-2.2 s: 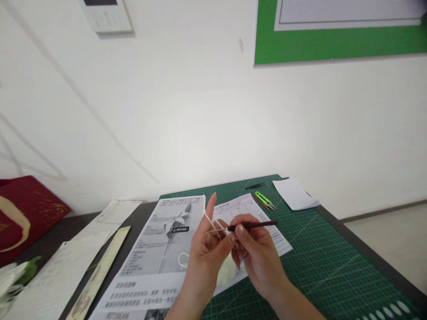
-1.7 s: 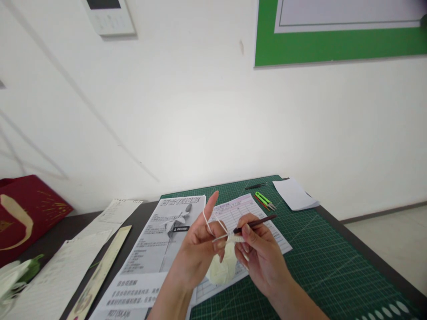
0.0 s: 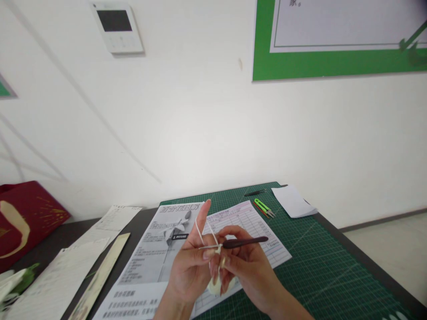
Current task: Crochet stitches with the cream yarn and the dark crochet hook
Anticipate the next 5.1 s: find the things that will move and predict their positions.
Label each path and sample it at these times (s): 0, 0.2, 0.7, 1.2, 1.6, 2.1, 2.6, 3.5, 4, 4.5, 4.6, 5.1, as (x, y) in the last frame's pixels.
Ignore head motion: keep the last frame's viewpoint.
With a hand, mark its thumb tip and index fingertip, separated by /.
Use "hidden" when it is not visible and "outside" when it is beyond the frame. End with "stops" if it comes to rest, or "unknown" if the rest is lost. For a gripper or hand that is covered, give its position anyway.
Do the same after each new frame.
dark crochet hook: (236, 243) (235, 243) (240, 239) (249, 244) (245, 254) (240, 239) (247, 238) (256, 241) (265, 252) (257, 287) (255, 287) (231, 283)
cream yarn crochet piece: (220, 252) (218, 251) (218, 246) (226, 238) (218, 241) (216, 252) (216, 259) (215, 261) (216, 259) (214, 252) stops
left hand: (211, 251)/(207, 204) (211, 251)/(207, 202) (211, 250)/(200, 201) (224, 239)/(213, 208) (212, 240)/(197, 202) (210, 252)/(205, 199) (206, 257)/(210, 203) (207, 256)/(208, 203) (206, 255)/(205, 202) (207, 245)/(209, 203) (207, 246)/(209, 202) (205, 250)/(200, 200)
right hand: (221, 256)/(219, 236) (234, 254)/(225, 230) (241, 240)/(239, 236) (235, 244)/(234, 235) (232, 255)/(231, 253) (241, 240)/(235, 236) (250, 233)/(245, 236) (257, 241)/(250, 243) (262, 260)/(253, 257) (244, 290)/(238, 274) (242, 291)/(237, 275) (232, 298)/(217, 295)

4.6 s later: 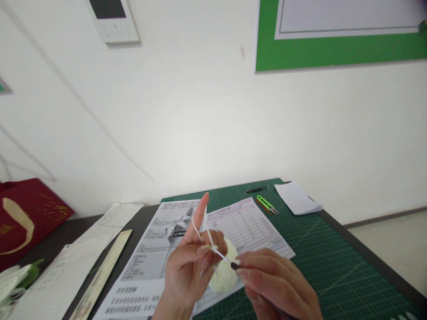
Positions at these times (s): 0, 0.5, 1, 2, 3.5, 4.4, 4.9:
dark crochet hook: (259, 288) (233, 284) (232, 270) (269, 245) (261, 277) (248, 277) (256, 271)
cream yarn crochet piece: (213, 250) (213, 249) (215, 239) (221, 242) (220, 236) (217, 242) (213, 239)
left hand: (207, 244)/(209, 199) (205, 248)/(200, 197) (206, 237)/(179, 196) (213, 240)/(196, 196) (212, 233)/(185, 199) (207, 241)/(180, 202) (203, 239)/(163, 204)
right hand: (244, 291)/(239, 276) (234, 299)/(217, 297) (231, 286)/(224, 279) (259, 245)/(253, 244) (252, 271)/(245, 263) (238, 278)/(235, 266) (244, 272)/(241, 263)

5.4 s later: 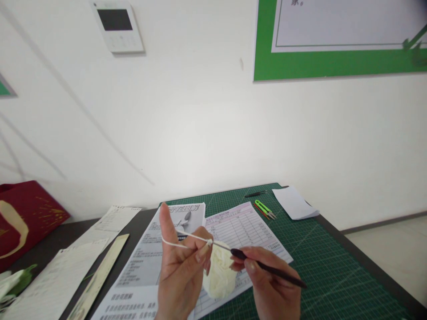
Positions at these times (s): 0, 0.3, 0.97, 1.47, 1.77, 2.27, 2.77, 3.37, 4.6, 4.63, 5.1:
dark crochet hook: (255, 263) (258, 270) (251, 273) (246, 276) (252, 277) (252, 254) (250, 246) (254, 248) (261, 263) (261, 263) (257, 256)
cream yarn crochet piece: (209, 243) (210, 244) (210, 245) (210, 247) (206, 246) (210, 247) (215, 251) (214, 252) (212, 247) stops
left hand: (201, 243)/(163, 206) (202, 243)/(160, 207) (200, 245)/(165, 211) (197, 249)/(166, 209) (195, 247)/(163, 208) (199, 249)/(166, 207) (203, 249)/(175, 207) (206, 249)/(176, 205) (204, 258)/(161, 227) (204, 257)/(162, 225) (205, 251)/(183, 208)

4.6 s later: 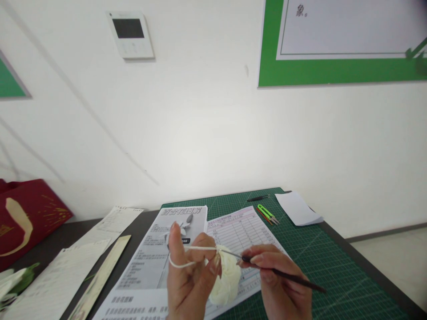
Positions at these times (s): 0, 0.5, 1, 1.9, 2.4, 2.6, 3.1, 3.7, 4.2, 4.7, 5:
dark crochet hook: (268, 268) (263, 261) (262, 257) (264, 239) (266, 252) (264, 247) (267, 253) (275, 263) (279, 271) (284, 286) (282, 288)
cream yarn crochet piece: (219, 250) (218, 251) (218, 251) (237, 245) (235, 258) (236, 255) (232, 254) (233, 256) stops
left hand: (211, 261)/(170, 226) (212, 254)/(189, 209) (215, 250)/(204, 214) (231, 247)/(221, 211) (228, 241)/(219, 208) (227, 246)/(223, 216) (222, 240)/(205, 208) (224, 242)/(195, 209) (223, 243)/(197, 210) (217, 236)/(206, 206) (228, 247)/(216, 207)
right hand: (266, 270)/(259, 264) (264, 265)/(257, 257) (260, 259)/(254, 252) (251, 235)/(242, 239) (245, 253)/(241, 256) (243, 248)/(244, 251) (246, 256)/(249, 257) (251, 264)/(253, 264) (252, 266)/(253, 268) (249, 270)/(247, 273) (245, 270)/(243, 275)

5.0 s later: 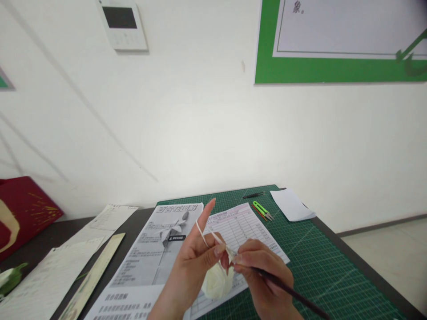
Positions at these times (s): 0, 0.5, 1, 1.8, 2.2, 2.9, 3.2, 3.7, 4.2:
dark crochet hook: (274, 280) (261, 254) (262, 247) (267, 244) (264, 216) (257, 223) (261, 222) (262, 227) (263, 232)
cream yarn crochet piece: (229, 253) (229, 247) (233, 249) (236, 252) (236, 241) (234, 241) (237, 236) (236, 235) (236, 240)
left hand: (222, 243)/(211, 204) (221, 245)/(202, 202) (226, 248)/(211, 203) (168, 211)/(168, 211) (180, 218)/(178, 215) (177, 200)/(190, 190) (221, 220)/(220, 243) (237, 243)/(240, 207) (229, 237)/(231, 206)
right hand: (238, 264)/(236, 269) (239, 250)/(234, 242) (237, 246)/(239, 244) (247, 253)/(253, 249) (245, 233)/(248, 229) (240, 235)/(244, 233) (242, 235)/(247, 233) (244, 237)/(248, 234) (242, 241)/(248, 239)

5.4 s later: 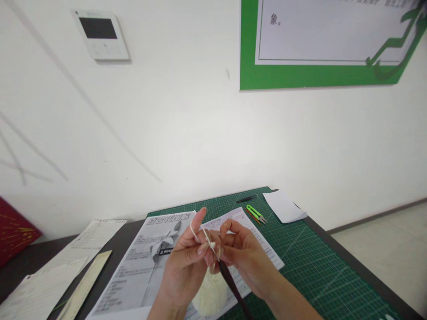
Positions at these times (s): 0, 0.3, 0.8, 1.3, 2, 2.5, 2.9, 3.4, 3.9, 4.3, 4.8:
dark crochet hook: (228, 278) (248, 252) (242, 235) (248, 238) (248, 263) (248, 247) (250, 244) (251, 241) (249, 233) (242, 231) (238, 233)
cream yarn crochet piece: (213, 247) (209, 241) (208, 237) (213, 237) (208, 242) (208, 245) (208, 247) (209, 250) (212, 248) (212, 246) (212, 244)
left hand: (205, 246)/(202, 211) (203, 240)/(193, 205) (202, 239)/(187, 201) (208, 240)/(184, 204) (206, 250)/(200, 205) (202, 247)/(195, 204) (202, 250)/(197, 204) (201, 251)/(204, 206) (206, 249)/(201, 206) (207, 251)/(194, 210) (205, 256)/(196, 227)
right hand: (215, 248)/(223, 240) (207, 277)/(220, 236) (231, 241)/(233, 232) (235, 235)/(237, 238) (227, 261)/(224, 253) (235, 252)/(237, 245) (240, 249)/(240, 243) (245, 242)/(242, 239) (244, 228)/(239, 231) (242, 222)/(236, 227) (239, 222)/(232, 232)

